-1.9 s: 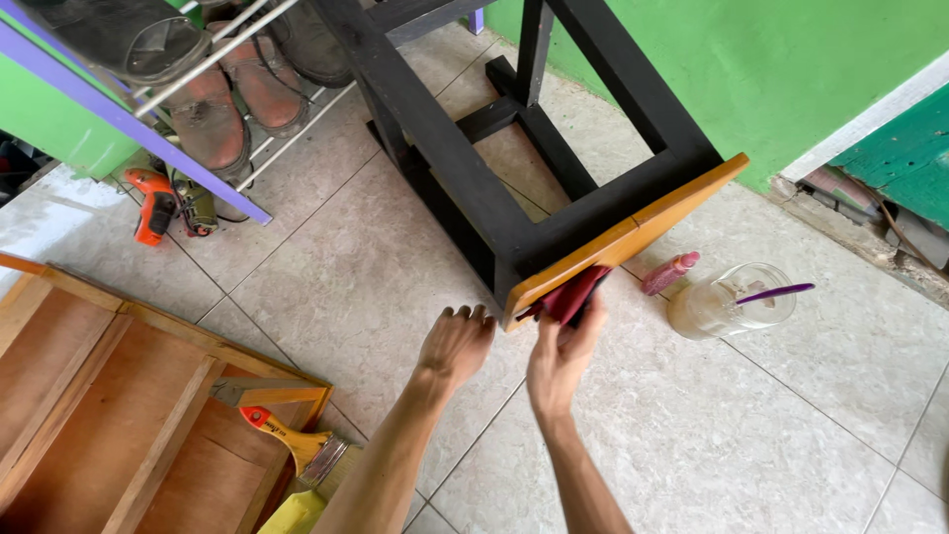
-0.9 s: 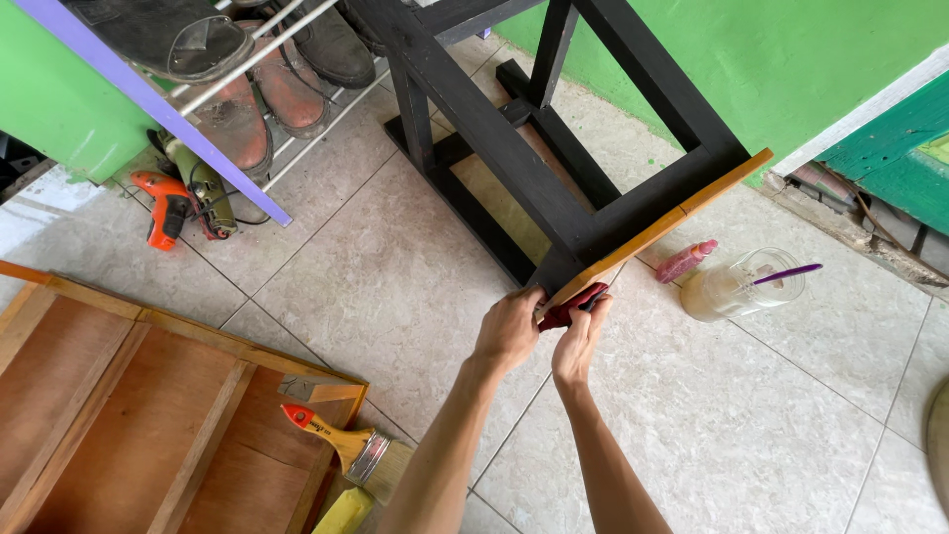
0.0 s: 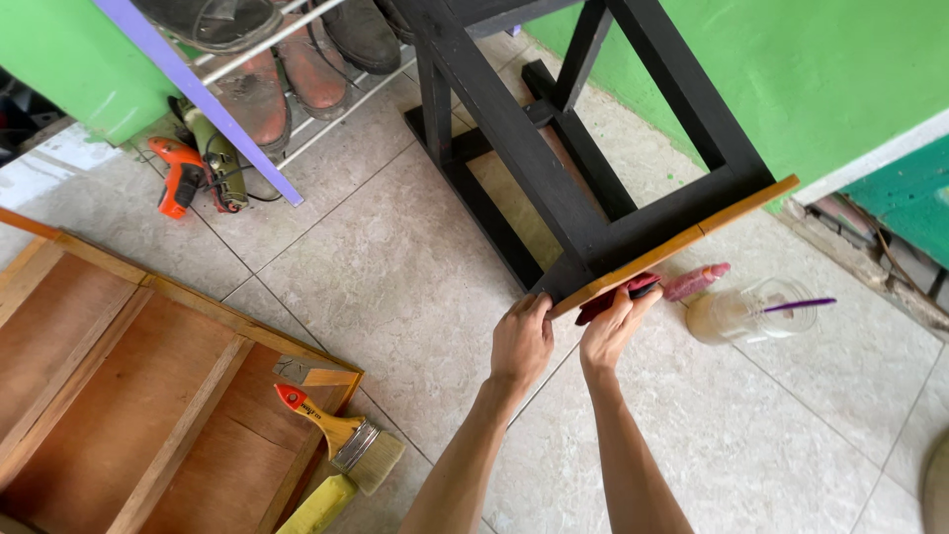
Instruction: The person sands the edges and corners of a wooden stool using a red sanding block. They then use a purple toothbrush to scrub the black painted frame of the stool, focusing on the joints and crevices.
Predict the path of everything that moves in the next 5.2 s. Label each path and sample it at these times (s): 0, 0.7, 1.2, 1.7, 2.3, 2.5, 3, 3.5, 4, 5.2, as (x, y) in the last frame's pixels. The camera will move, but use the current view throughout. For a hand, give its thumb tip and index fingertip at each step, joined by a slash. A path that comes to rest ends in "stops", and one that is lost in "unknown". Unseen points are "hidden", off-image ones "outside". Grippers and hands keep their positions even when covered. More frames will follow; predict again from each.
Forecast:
black wooden stool with orange seat: (574, 163) (584, 165) (593, 163) (589, 161) (584, 165) (592, 163) (570, 158) (571, 156) (579, 144) (574, 122)
red and black sanding cloth: (618, 297) (651, 278) (593, 306) (678, 265) (691, 261) (697, 262) (555, 322) (587, 307) (565, 317) (700, 374)
left hand: (542, 317)/(548, 310) (542, 318)/(549, 310) (550, 322)/(553, 311) (548, 320)/(552, 308) (547, 319)/(553, 311) (550, 321)/(557, 311) (525, 315)/(545, 305) (525, 302)/(545, 272) (534, 286)/(549, 272) (671, 372)/(667, 368)
right hand: (630, 289)/(631, 278) (658, 273)/(660, 269) (609, 295)/(603, 289) (690, 260)/(690, 252) (696, 255)/(699, 252) (709, 254)/(712, 248) (545, 324)/(559, 314) (565, 299)/(594, 306) (550, 312)/(575, 308) (759, 380)/(724, 361)

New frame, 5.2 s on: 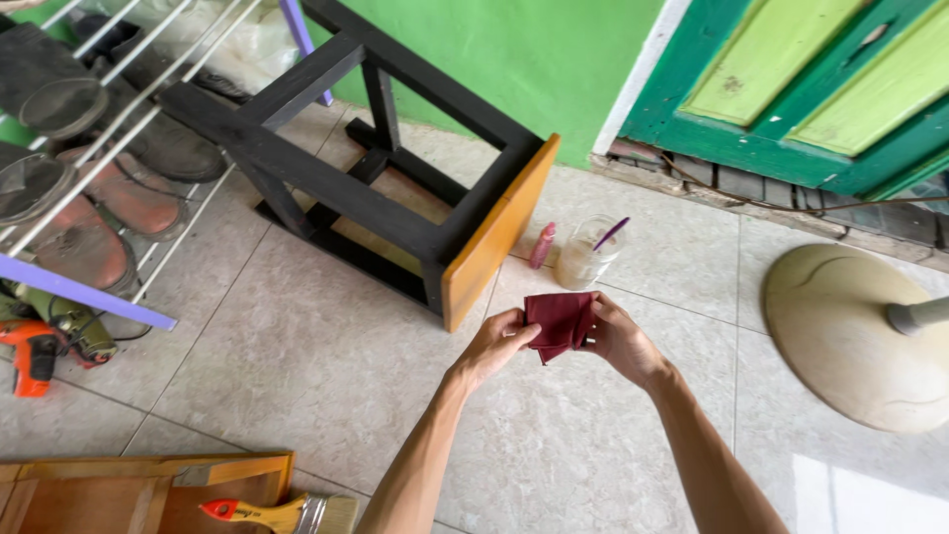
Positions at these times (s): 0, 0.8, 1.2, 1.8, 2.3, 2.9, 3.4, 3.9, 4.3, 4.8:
red and black sanding cloth: (559, 322) (661, 304) (680, 309) (645, 300) (640, 303) (657, 318) (652, 317) (639, 333) (638, 318) (634, 292)
left hand: (539, 330)/(541, 329) (645, 304)/(645, 301) (606, 276)/(609, 283) (653, 295)/(646, 296) (632, 285)/(623, 298) (645, 287)/(640, 305) (654, 296)/(643, 312) (655, 295)/(650, 304) (652, 318)/(639, 320) (630, 283)/(616, 263)
right hand: (592, 307)/(570, 303) (670, 317)/(662, 292) (717, 297)/(711, 292) (683, 288)/(692, 264) (668, 300)/(678, 284) (670, 303)/(683, 306) (669, 291)/(676, 295) (669, 302)/(675, 295) (668, 296)/(666, 290) (661, 302)/(675, 269)

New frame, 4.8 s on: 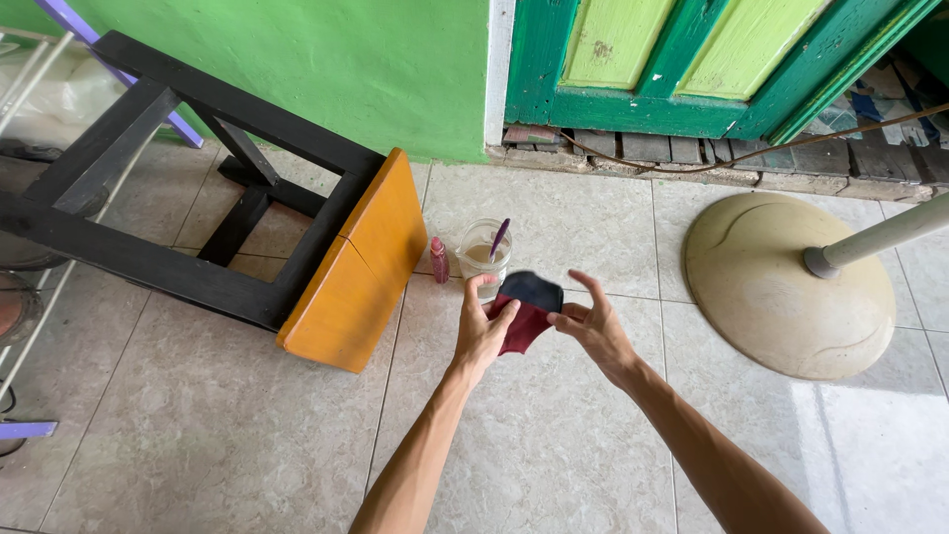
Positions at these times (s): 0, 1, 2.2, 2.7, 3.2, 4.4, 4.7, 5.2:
red and black sanding cloth: (525, 311) (567, 309) (587, 323) stops
small pink bottle: (439, 260) (439, 260) (439, 260) (447, 262) (530, 252) (572, 269) stops
clear plastic measuring cup: (483, 255) (483, 255) (483, 255) (494, 258) (589, 260) (624, 273) stops
purple toothbrush: (498, 236) (498, 236) (498, 236) (508, 237) (606, 233) (655, 253) (641, 246) (641, 246)
left hand: (516, 304)/(502, 282) (548, 282)/(545, 292) (460, 291)/(432, 269) (459, 264)/(447, 246) (538, 259)/(529, 240) (578, 281)/(562, 246) (555, 294)/(548, 257) (474, 308)/(474, 280)
right hand: (551, 318)/(568, 276) (594, 287)/(594, 284) (486, 301)/(526, 231) (480, 281)/(517, 231) (572, 273)/(615, 233) (612, 293)/(667, 243) (618, 293)/(686, 232) (517, 302)/(542, 246)

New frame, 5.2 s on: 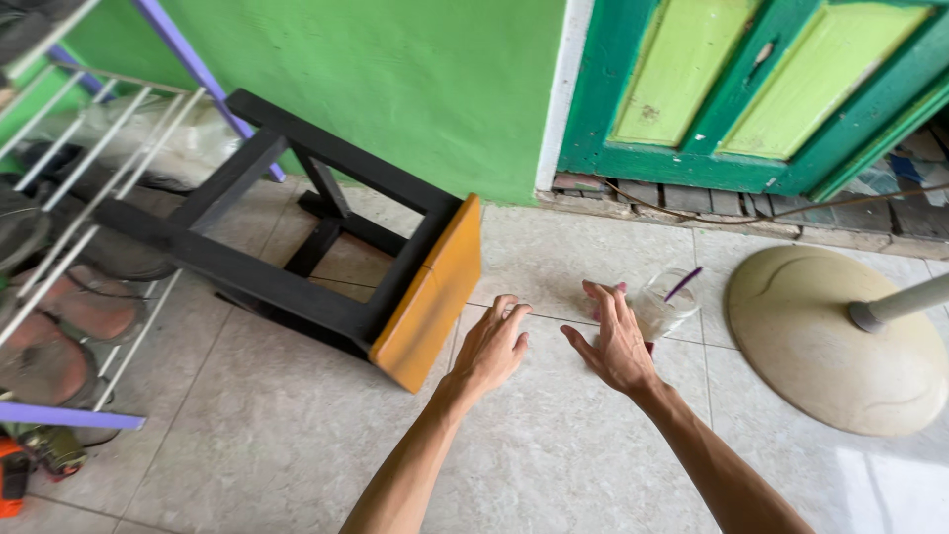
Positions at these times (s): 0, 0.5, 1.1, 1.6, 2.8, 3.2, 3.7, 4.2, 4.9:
black wooden stool with orange seat: (326, 252) (326, 252) (343, 249) (387, 248) (373, 257) (368, 260) (367, 270) (397, 280) (469, 301)
left hand: (525, 336)/(526, 310) (374, 298)/(377, 278) (337, 319)/(313, 266) (424, 321)/(394, 273) (347, 323)/(324, 285) (229, 330)/(209, 306) (228, 347)/(197, 305) (316, 368)/(301, 301) (469, 402)/(417, 346)
right hand: (565, 332)/(590, 282) (421, 316)/(421, 277) (361, 341)/(362, 284) (451, 332)/(445, 281) (445, 301)/(420, 249) (225, 328)/(262, 269) (226, 364)/(257, 297) (333, 391)/(319, 328) (489, 390)/(480, 340)

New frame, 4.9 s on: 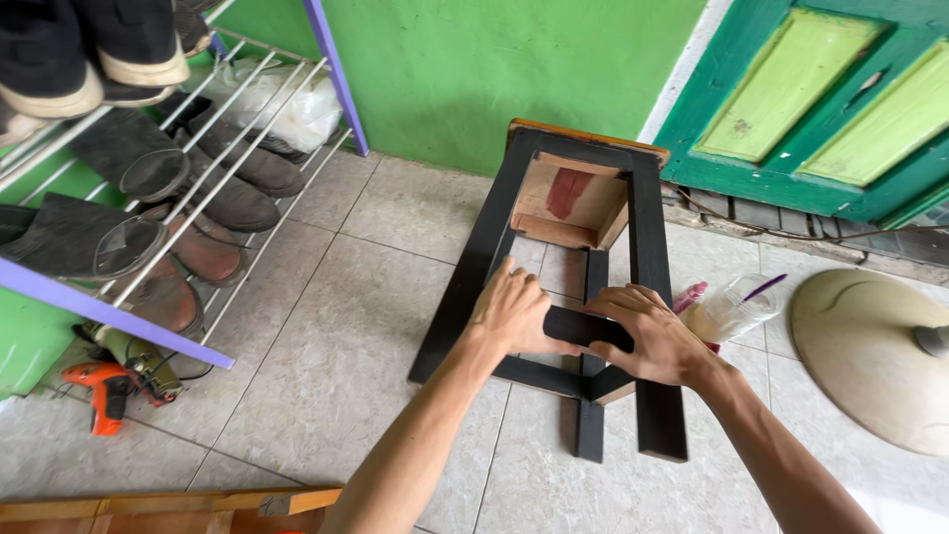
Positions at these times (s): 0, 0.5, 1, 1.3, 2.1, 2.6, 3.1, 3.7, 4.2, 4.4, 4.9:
black wooden stool with orange seat: (564, 274) (574, 278) (541, 271) (503, 262) (487, 260) (481, 251) (483, 247) (489, 235) (489, 227) (488, 240) (496, 256)
left hand: (577, 360)/(521, 307) (568, 282)/(523, 290) (531, 284)/(487, 316) (509, 274)/(479, 321) (455, 262)/(423, 282) (465, 252)/(439, 288) (500, 251)/(472, 288) (532, 237)/(507, 271) (515, 269)/(469, 243) (520, 283)/(472, 259) (526, 299)/(479, 292)
right hand: (601, 350)/(592, 304) (585, 369)/(599, 307) (585, 353)/(575, 295) (572, 322)/(548, 274) (429, 358)/(452, 283) (480, 360)/(472, 290) (544, 339)/(509, 274) (590, 308)/(572, 254) (583, 287)/(578, 237) (589, 295)/(579, 244) (584, 322)/(580, 257)

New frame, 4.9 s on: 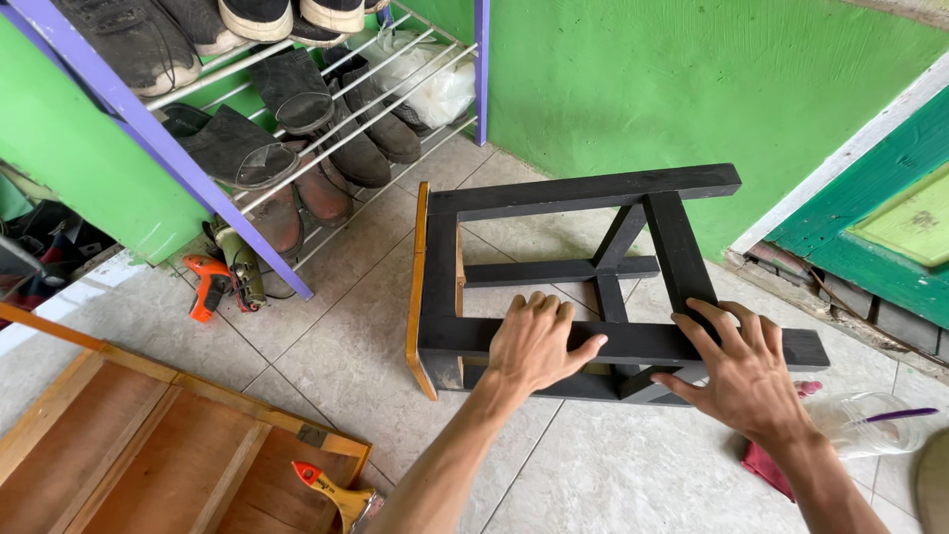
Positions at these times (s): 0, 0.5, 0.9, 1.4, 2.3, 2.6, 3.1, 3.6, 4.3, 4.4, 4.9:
black wooden stool with orange seat: (578, 282) (576, 283) (566, 280) (555, 277) (508, 270) stops
clear plastic measuring cup: (863, 426) (863, 426) (863, 426) (863, 426) (863, 426) (863, 426) (863, 426) (863, 426) (849, 439) (853, 440) (861, 440)
purple toothbrush: (899, 414) (899, 414) (899, 414) (899, 414) (899, 414) (899, 414) (899, 414) (903, 446) (852, 419) (865, 421) (872, 439)
left hand: (601, 340)/(553, 317) (588, 331)/(554, 329) (592, 331)/(555, 325) (587, 326)/(555, 315) (747, 439)/(748, 432) (739, 425)/(744, 414) (756, 474)/(780, 448) (793, 460)/(780, 433) (880, 476)/(877, 411) (886, 481)/(879, 411) (890, 489)/(876, 408)
right hand: (659, 385)/(675, 314) (588, 372)/(590, 319) (599, 362)/(592, 318) (590, 365)/(593, 315) (810, 444)/(857, 405) (877, 454)/(923, 424) (890, 453)/(886, 440) (898, 456)/(923, 444) (875, 427)/(888, 406) (884, 426)/(891, 411) (891, 448)/(894, 434)

